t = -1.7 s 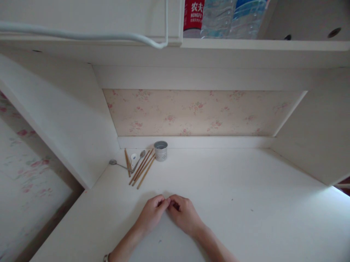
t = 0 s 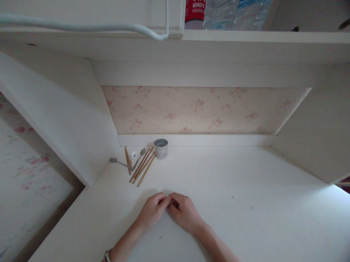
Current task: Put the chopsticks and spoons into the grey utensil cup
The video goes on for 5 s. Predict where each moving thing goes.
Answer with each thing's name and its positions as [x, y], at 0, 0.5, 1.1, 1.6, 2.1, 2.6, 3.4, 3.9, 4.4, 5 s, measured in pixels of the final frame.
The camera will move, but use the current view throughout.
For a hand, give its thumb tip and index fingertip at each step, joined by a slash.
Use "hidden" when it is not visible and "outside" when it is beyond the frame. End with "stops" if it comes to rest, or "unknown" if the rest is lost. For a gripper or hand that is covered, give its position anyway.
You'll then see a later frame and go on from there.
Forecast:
grey utensil cup: [161, 148] [161, 148] [161, 148] [161, 148] [161, 148] [160, 148] [172, 181] [185, 200] stops
white ceramic spoon: [134, 157] [134, 157] [134, 150] [132, 173] [126, 195] [126, 198] [126, 198] [127, 193] [147, 195] [152, 203]
round-bowled metal spoon: [118, 162] [118, 162] [120, 159] [123, 178] [115, 199] [112, 202] [110, 208] [114, 195] [137, 199] [137, 200]
oval-bowled metal spoon: [139, 158] [139, 158] [142, 152] [138, 174] [134, 198] [131, 204] [131, 204] [134, 197] [154, 198] [157, 209]
wooden chopstick: [128, 160] [128, 160] [129, 153] [127, 172] [123, 187] [117, 206] [117, 206] [124, 181] [144, 183] [144, 209]
wooden chopstick: [147, 170] [147, 170] [149, 156] [142, 181] [135, 219] [127, 230] [127, 230] [127, 235] [158, 220] [157, 254]
wooden chopstick: [144, 167] [144, 167] [147, 155] [141, 181] [133, 219] [125, 229] [125, 229] [125, 232] [156, 216] [152, 240]
wooden chopstick: [142, 164] [142, 164] [145, 156] [144, 178] [143, 201] [142, 225] stops
wooden chopstick: [141, 164] [141, 164] [143, 155] [143, 178] [143, 200] [143, 220] stops
left hand: [170, 196]/[165, 207] [159, 187]/[157, 192] [147, 162]/[144, 155] [139, 192]/[138, 181] [128, 217]/[130, 205] [113, 206]/[117, 205] [112, 206]/[116, 205] [132, 207]/[132, 191] [160, 215]/[158, 199] [143, 200]/[145, 199]
right hand: [172, 204]/[166, 206] [170, 202]/[166, 205] [172, 199]/[168, 201] [172, 200]/[168, 202] [170, 200]/[166, 199] [159, 159]/[162, 147] [176, 187]/[175, 184] [195, 212]/[190, 206] [205, 210]/[202, 198] [211, 196]/[205, 192]

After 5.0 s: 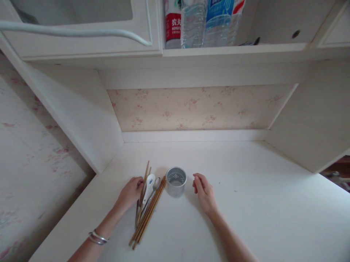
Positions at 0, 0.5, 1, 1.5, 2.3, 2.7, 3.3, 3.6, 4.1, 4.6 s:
wooden chopstick: [143, 190] [144, 188] [144, 181] [170, 149] [176, 164] stops
wooden chopstick: [144, 193] [144, 193] [144, 193] [144, 193] [144, 193] [144, 193] [144, 193] [117, 190] stops
left hand: [142, 183]/[144, 183] [145, 176]/[143, 180] [146, 164]/[145, 169] [169, 152]/[170, 154] [172, 169]/[171, 166] [158, 178]/[159, 182] [140, 180]/[141, 188] [144, 186]/[143, 192] [144, 188]/[143, 194] [146, 189]/[143, 194]
right hand: [196, 178]/[192, 176] [195, 177]/[191, 180] [195, 177]/[192, 177] [195, 178]/[191, 177] [194, 178]/[190, 179] [195, 180]/[192, 182] [154, 205]/[156, 214] stops

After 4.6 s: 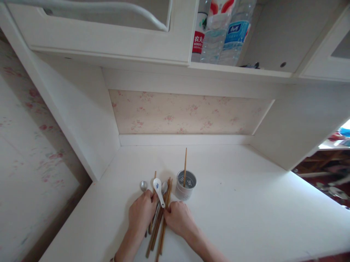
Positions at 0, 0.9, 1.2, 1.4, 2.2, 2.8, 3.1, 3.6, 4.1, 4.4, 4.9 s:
wooden chopstick: [165, 219] [167, 212] [173, 208] [177, 200] [197, 158] [189, 166] stops
wooden chopstick: [153, 196] [153, 196] [152, 196] [153, 196] [157, 193] [159, 190] [159, 191] [160, 190] [162, 190] [163, 189] [165, 188]
right hand: [168, 209]/[168, 216] [168, 205]/[170, 209] [174, 206]/[173, 216] [178, 204]/[174, 207] [197, 156]/[194, 160] [189, 168]/[187, 171] [190, 167]/[189, 170] [190, 168]/[189, 171] [189, 170]/[189, 172] [190, 168]/[189, 170] [191, 167]/[190, 171]

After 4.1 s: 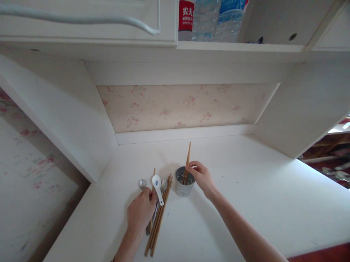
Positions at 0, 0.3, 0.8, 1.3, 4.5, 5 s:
wooden chopstick: [152, 194] [152, 194] [152, 194] [152, 194] [184, 163] [184, 163]
left hand: [155, 192]/[152, 200] [155, 192]/[152, 200] [155, 192]/[152, 199] [155, 192]/[152, 199] [186, 163]/[185, 165] [186, 163]/[187, 166]

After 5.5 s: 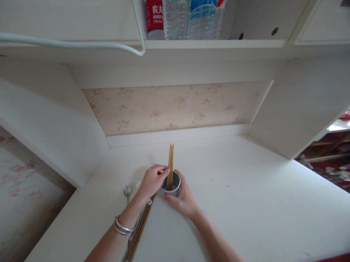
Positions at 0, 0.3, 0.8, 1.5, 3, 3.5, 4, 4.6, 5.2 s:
wooden chopstick: hidden hidden hidden [132, 233] [152, 231] [153, 227] [152, 227] [154, 239] [183, 166]
wooden chopstick: hidden hidden hidden [97, 248] [97, 248] [108, 251] [109, 246] [108, 247] [111, 253]
left hand: [169, 168]/[170, 168] [168, 180]/[165, 168] [175, 197]/[169, 173] [144, 179]/[149, 176] [149, 196]/[147, 199] [151, 198]/[149, 203] stops
right hand: [165, 197]/[176, 171] [166, 197]/[173, 171] [166, 200]/[171, 176] [173, 204]/[177, 199] [156, 223]/[158, 223] [155, 219]/[158, 219] [158, 210]/[160, 215] [156, 218]/[159, 220] [185, 165]/[188, 158]

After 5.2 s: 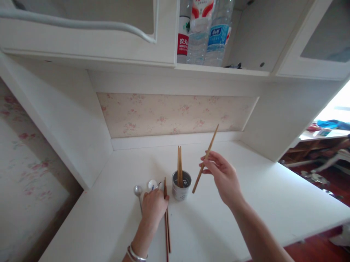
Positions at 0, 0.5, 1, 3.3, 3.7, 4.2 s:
wooden chopstick: [206, 159] [187, 160] [183, 165] [187, 165] stops
wooden chopstick: [166, 220] [166, 212] [167, 211] [181, 164] stops
left hand: [166, 195]/[162, 200] [166, 194]/[163, 200] [167, 194]/[164, 201] [179, 159]/[181, 162] [180, 162]/[181, 163] [189, 189]/[178, 168]
right hand: [206, 159]/[205, 154] [189, 155]/[187, 157] [184, 165]/[182, 167] [186, 190]/[184, 171] stops

